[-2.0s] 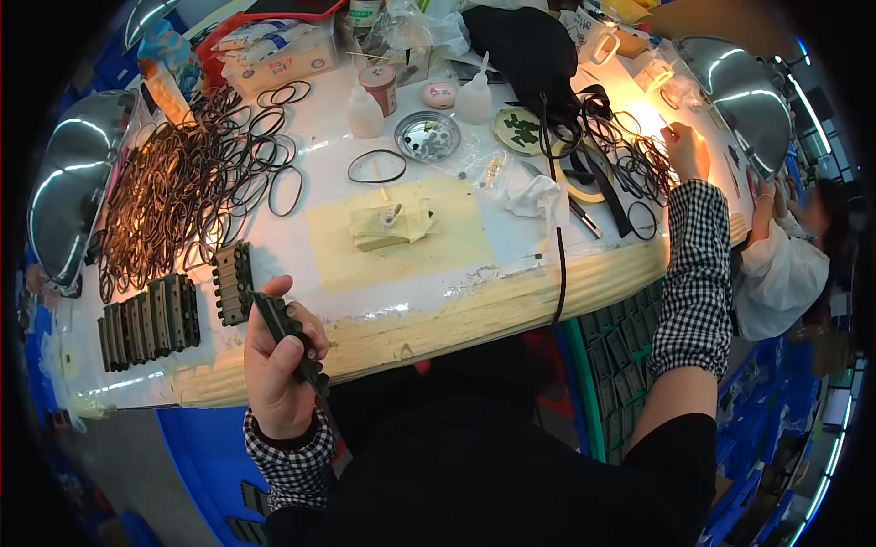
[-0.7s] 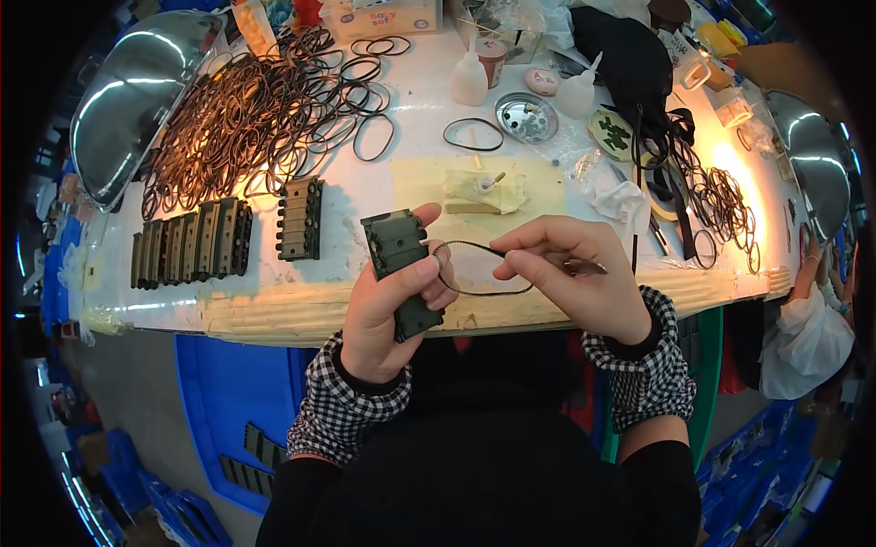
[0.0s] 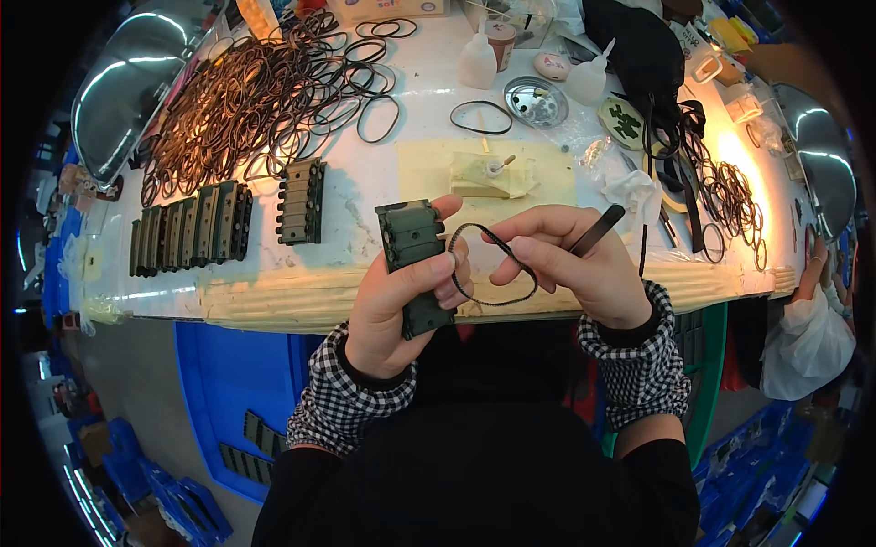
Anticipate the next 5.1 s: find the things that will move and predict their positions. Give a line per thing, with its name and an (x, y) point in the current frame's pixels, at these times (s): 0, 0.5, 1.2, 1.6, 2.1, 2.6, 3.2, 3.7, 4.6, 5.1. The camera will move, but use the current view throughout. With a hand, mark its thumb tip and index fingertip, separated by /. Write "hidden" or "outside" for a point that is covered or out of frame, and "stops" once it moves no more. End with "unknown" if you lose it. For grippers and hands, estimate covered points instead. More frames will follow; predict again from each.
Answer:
green camouflage toy tank chassis: (415, 265) (413, 272) (392, 272) (385, 272) (394, 267) (427, 265) (435, 272) (432, 273) (428, 270) (425, 269)
black rubber track loop: (493, 264) (494, 272) (477, 264) (463, 260) (483, 259) (479, 305) (456, 264) (452, 268) (433, 255) (422, 249)
metal tweezers: (575, 249) (583, 249) (577, 255) (565, 257) (600, 271) (561, 312) (533, 240) (507, 267) (514, 242) (493, 269)
left hand: (443, 261)/(454, 199) (457, 289)/(446, 214) (439, 285)/(424, 199) (433, 289)/(416, 199) (424, 260)/(424, 203) (433, 254)/(442, 229) (440, 263)/(450, 236) (436, 260)/(448, 238) (423, 250)/(440, 231) (410, 244)/(425, 208)
right hand: (517, 245)/(492, 236) (520, 245)/(493, 224) (524, 239)/(495, 227) (509, 243)/(484, 237) (520, 261)/(512, 247) (494, 266)/(492, 248) (470, 240)/(468, 244) (476, 249)/(478, 244) (456, 254)/(458, 244) (449, 252)/(448, 235)

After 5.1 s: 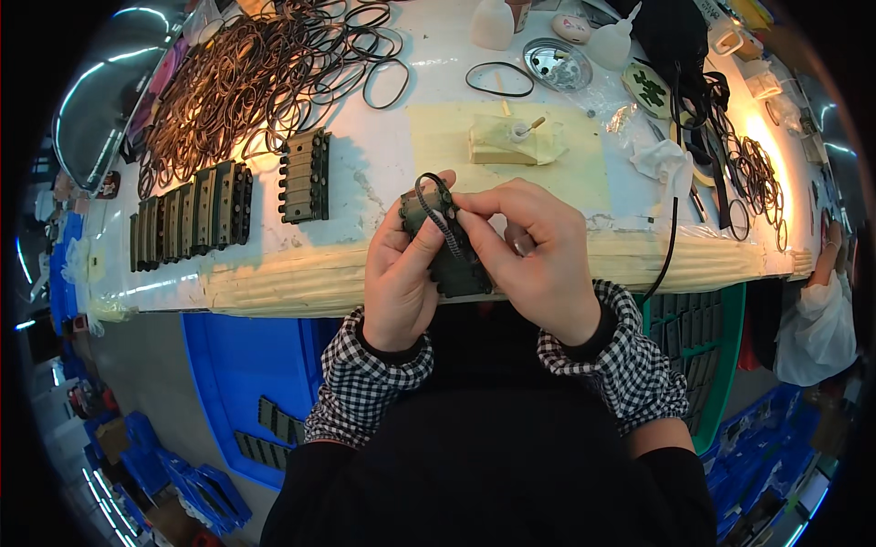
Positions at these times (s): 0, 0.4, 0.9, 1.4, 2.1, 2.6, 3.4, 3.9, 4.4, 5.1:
green camouflage toy tank chassis: (445, 243) (443, 241) (442, 244) (438, 245) (438, 244) (426, 233) (432, 233) (422, 232) stops
black rubber track loop: (442, 222) (442, 223) (425, 227) (414, 224) (426, 235) (466, 237) (463, 220) (448, 229) (442, 237) (424, 243)
metal tweezers: (521, 242) (511, 275) (532, 246) (533, 266) (530, 272) (564, 270) (545, 270) (488, 322) (469, 338) (478, 339)
left hand: (429, 216)/(442, 177) (434, 218)/(443, 178) (422, 216)/(440, 179) (409, 221)/(438, 188) (416, 230)/(437, 196) (448, 240)/(447, 201) (458, 236)/(454, 204) (414, 240)/(446, 198) (416, 230)/(445, 209) (382, 217)/(421, 209)
right hand: (473, 224)/(471, 205) (471, 227)/(458, 202) (467, 228)/(454, 203) (467, 240)/(455, 212) (467, 240)/(457, 212) (484, 226)/(478, 214) (475, 247)/(492, 264) (446, 264)/(466, 268) (436, 276)/(451, 278) (425, 295)/(462, 293)

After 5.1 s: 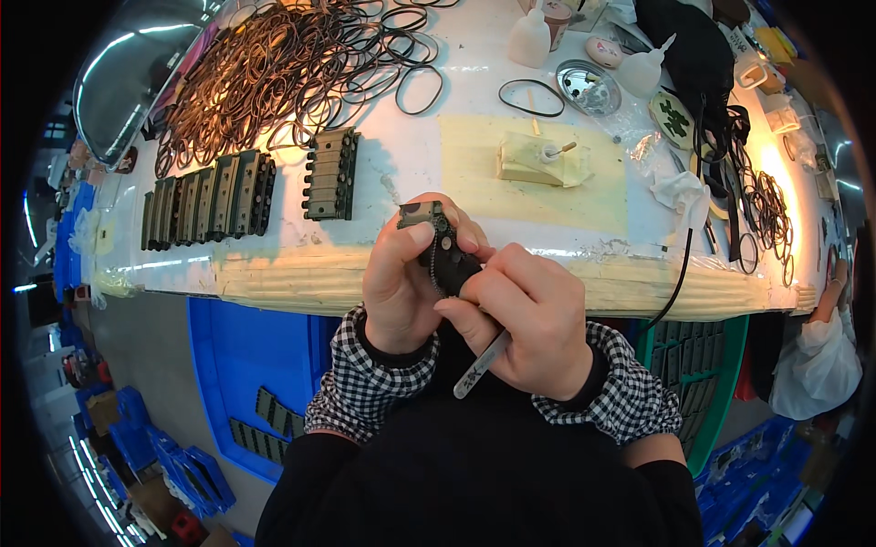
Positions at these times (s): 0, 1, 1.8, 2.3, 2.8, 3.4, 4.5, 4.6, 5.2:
black rubber track loop: (448, 254) (456, 250) (455, 258) (458, 253) (457, 249) (449, 256) (455, 262) (457, 262) (459, 234)
metal tweezers: (491, 353) (522, 303) (516, 324) (508, 326) (511, 326) (515, 343) (493, 335) (496, 336) (540, 341)
left hand: (409, 226)/(447, 221) (404, 218)/(435, 211) (415, 217)/(438, 222) (424, 216)/(440, 219) (421, 213)/(439, 216) (408, 227)/(439, 215) (433, 225)/(446, 226) (438, 224)/(446, 226) (414, 194)/(435, 196)
right hand: (443, 305)/(480, 306) (490, 258)/(489, 240) (490, 258)/(490, 247) (482, 260)/(486, 248) (483, 268)/(487, 254) (480, 272)/(478, 250) (486, 263)/(468, 229) (487, 267)/(468, 230) (494, 301)/(487, 278)

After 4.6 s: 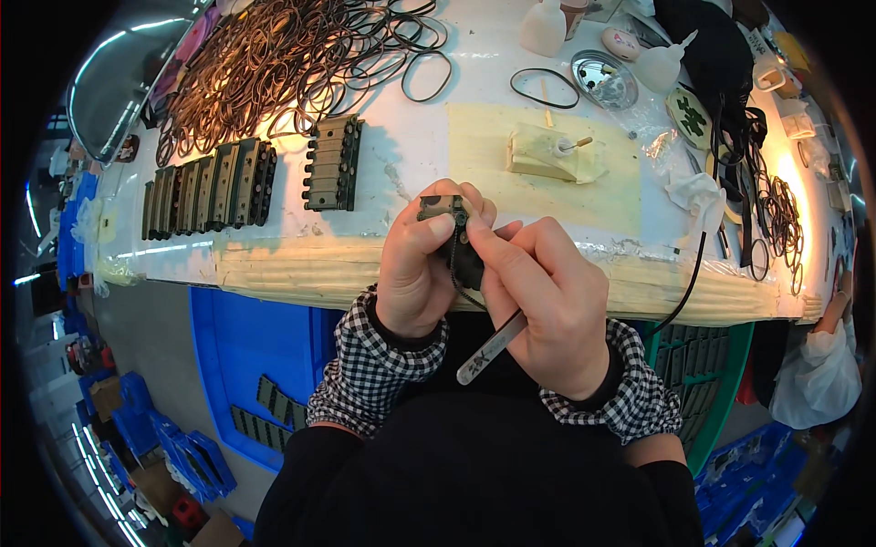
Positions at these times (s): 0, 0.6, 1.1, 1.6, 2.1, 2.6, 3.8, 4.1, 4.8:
green camouflage toy tank chassis: (454, 239) (458, 229) (456, 225) (470, 231) (468, 229) (454, 221) (445, 212) stops
black rubber track loop: (464, 260) (467, 230) (467, 224) (488, 229) (488, 230) (466, 219) (458, 207) stops
metal tweezers: (502, 338) (547, 344) (545, 332) (546, 339) (557, 327) (558, 343) (553, 280) (530, 319) (538, 287)
left hand: (445, 220)/(453, 221) (420, 186)/(443, 189) (418, 180)/(442, 180) (455, 192)/(463, 189) (450, 194)/(458, 186) (417, 171)/(436, 177) (402, 160)/(426, 156) (404, 156)/(427, 158) (402, 163)/(421, 156)
right hand: (495, 265)/(476, 227) (501, 299)/(495, 277) (516, 284)/(511, 271) (534, 290)/(527, 276) (535, 284)/(530, 273) (527, 292)/(518, 276) (501, 272)/(514, 257) (496, 268)/(501, 262) (492, 266)/(508, 256)

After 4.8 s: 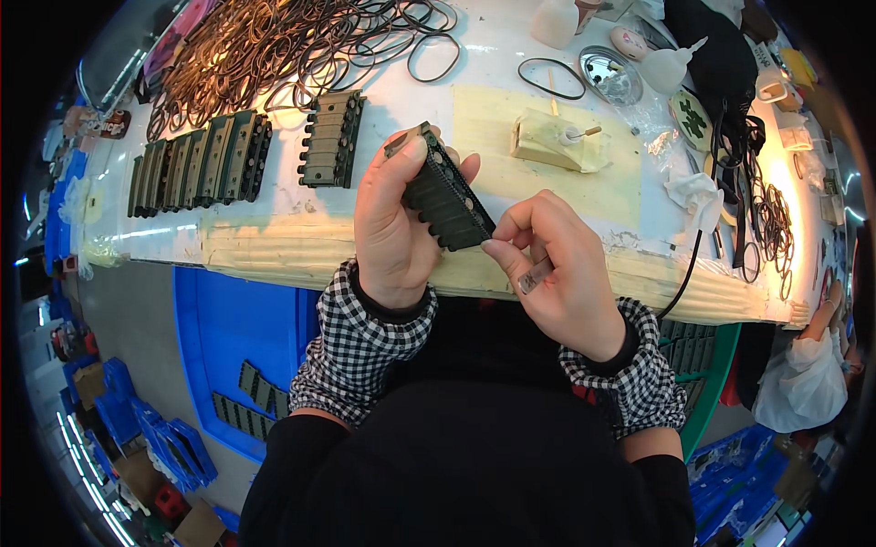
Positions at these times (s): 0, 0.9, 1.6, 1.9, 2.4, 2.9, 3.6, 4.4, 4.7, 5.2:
black rubber track loop: (458, 189) (453, 194) (454, 195) (458, 198) (435, 182) (446, 197) (446, 196) (448, 200) (451, 204) (442, 207)
metal tweezers: (538, 272) (546, 338) (535, 337) (527, 322) (516, 331) (538, 342) (515, 336) (517, 336) (532, 334) (526, 348)
left hand: (406, 138)/(426, 133) (399, 137)/(427, 134) (398, 142)/(430, 136) (406, 144)/(433, 140) (379, 128)/(407, 119) (392, 145)/(415, 145) (390, 141)/(424, 137) (401, 143)/(422, 145) (390, 154)/(428, 143) (390, 158)/(424, 138)
right hand: (492, 249)/(509, 239) (507, 268)/(506, 246) (509, 278)/(502, 253) (513, 275)/(504, 260) (496, 287)/(492, 274) (502, 282)/(502, 258) (508, 277)/(494, 259) (483, 272)/(492, 243) (479, 284)/(498, 242) (474, 297)/(485, 256)

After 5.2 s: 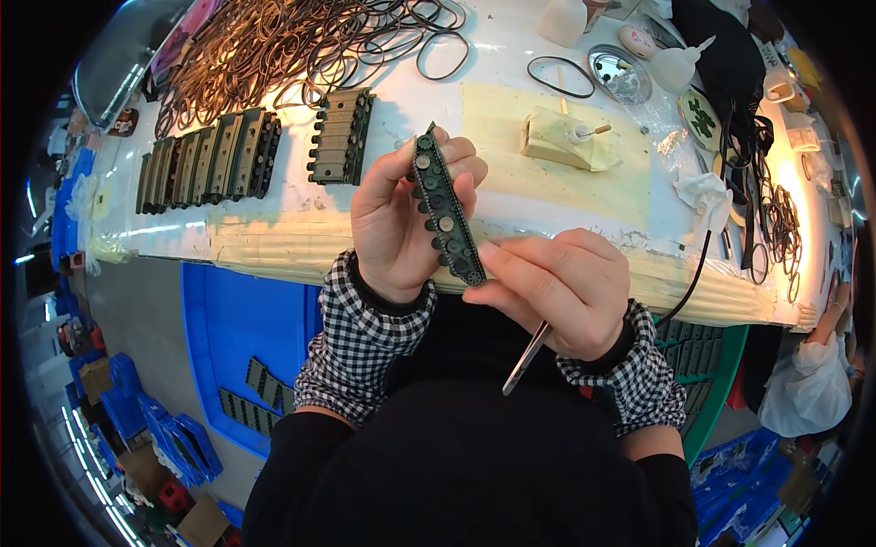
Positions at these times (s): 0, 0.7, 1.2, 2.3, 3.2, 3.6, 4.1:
green camouflage toy tank chassis: (445, 205) (438, 194) (445, 195) (439, 201) (484, 243) stops
black rubber track loop: (450, 205) (440, 196) (448, 197) (466, 206) (494, 249) stops
metal tweezers: (534, 347) (571, 308) (576, 310) (573, 279) (610, 270) (579, 283) (580, 281)
left hand: (397, 156)/(432, 136) (352, 172)/(369, 150) (361, 164)/(381, 146) (426, 189)/(429, 176) (436, 208)/(460, 202) (432, 210)/(458, 197) (434, 222)/(460, 200)
right hand: (482, 296)/(493, 255) (511, 241)/(531, 230) (501, 261)/(534, 224) (507, 240)/(523, 210) (550, 268)/(563, 200) (522, 278)/(526, 234) (523, 276)/(526, 238)

